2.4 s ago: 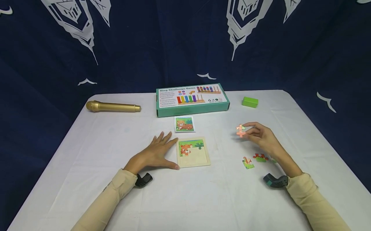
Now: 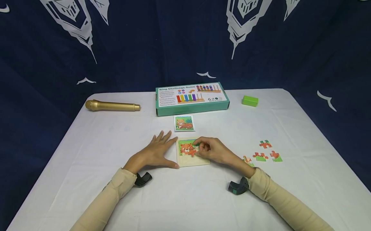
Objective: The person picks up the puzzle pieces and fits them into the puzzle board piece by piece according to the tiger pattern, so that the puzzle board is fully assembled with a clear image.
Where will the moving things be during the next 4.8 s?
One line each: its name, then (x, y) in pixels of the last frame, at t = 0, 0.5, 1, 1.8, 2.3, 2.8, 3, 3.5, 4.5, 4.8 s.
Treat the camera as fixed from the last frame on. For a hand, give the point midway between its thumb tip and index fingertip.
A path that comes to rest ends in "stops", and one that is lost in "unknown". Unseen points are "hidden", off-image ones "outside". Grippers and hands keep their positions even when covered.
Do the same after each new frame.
orange and teal puzzle piece: (265, 144) (265, 144) (265, 144) (265, 144) (265, 144) (265, 144) (265, 144) (266, 144) (265, 136) (267, 133)
right hand: (199, 150) (199, 150) (199, 152) (200, 152) (228, 140) (262, 136) (268, 140) (271, 144) (273, 136) (274, 133)

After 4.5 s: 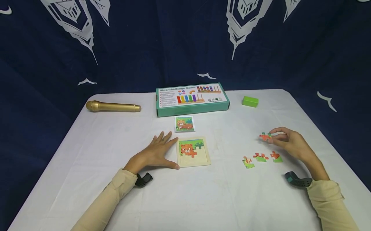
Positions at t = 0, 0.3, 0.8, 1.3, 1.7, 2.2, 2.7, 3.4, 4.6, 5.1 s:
orange and teal puzzle piece: (265, 137) (267, 133) (252, 134) (239, 134) (227, 136) (215, 141) (207, 144) (201, 148) (200, 151) (200, 151)
right hand: (273, 137) (274, 133) (260, 134) (247, 134) (235, 136) (225, 139) (216, 142) (209, 147) (208, 151) (208, 152)

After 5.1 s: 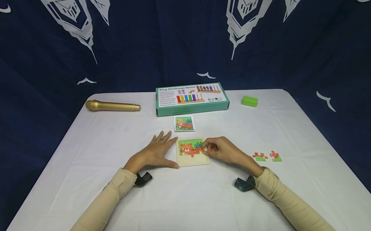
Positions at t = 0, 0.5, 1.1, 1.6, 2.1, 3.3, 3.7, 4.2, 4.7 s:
green corner puzzle piece with tiger paw: (247, 163) (247, 163) (247, 163) (247, 163) (247, 162) (243, 162) (242, 157) (235, 155) (217, 153)
right hand: (208, 151) (208, 152) (219, 144) (246, 153) (252, 162) (249, 159) (246, 153) (240, 151) (224, 150)

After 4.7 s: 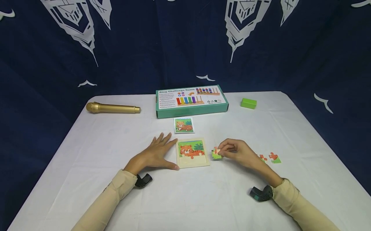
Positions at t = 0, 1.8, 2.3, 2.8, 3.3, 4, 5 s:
green corner puzzle piece with tiger paw: (216, 154) (184, 160) stops
right hand: (223, 152) (190, 158) (190, 159) (189, 163) (189, 162) (191, 160) (261, 156)

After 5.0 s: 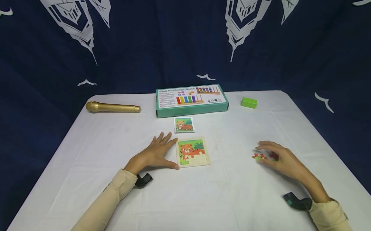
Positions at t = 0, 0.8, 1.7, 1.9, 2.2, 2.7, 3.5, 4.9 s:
orange and green edge puzzle piece: (259, 157) (259, 158) (258, 148) (254, 147) (239, 146) (221, 148) (201, 154) (193, 159)
right hand: (261, 155) (267, 159) (266, 149) (262, 148) (248, 145) (230, 146) (210, 152) (200, 157)

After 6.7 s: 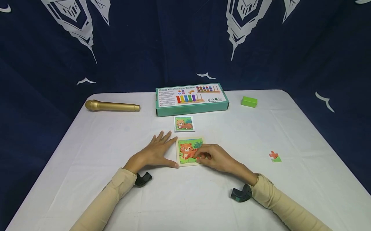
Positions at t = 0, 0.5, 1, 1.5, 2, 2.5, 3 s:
right hand: (199, 160) (199, 161) (200, 159) (233, 149) (267, 151) (279, 158) (280, 153)

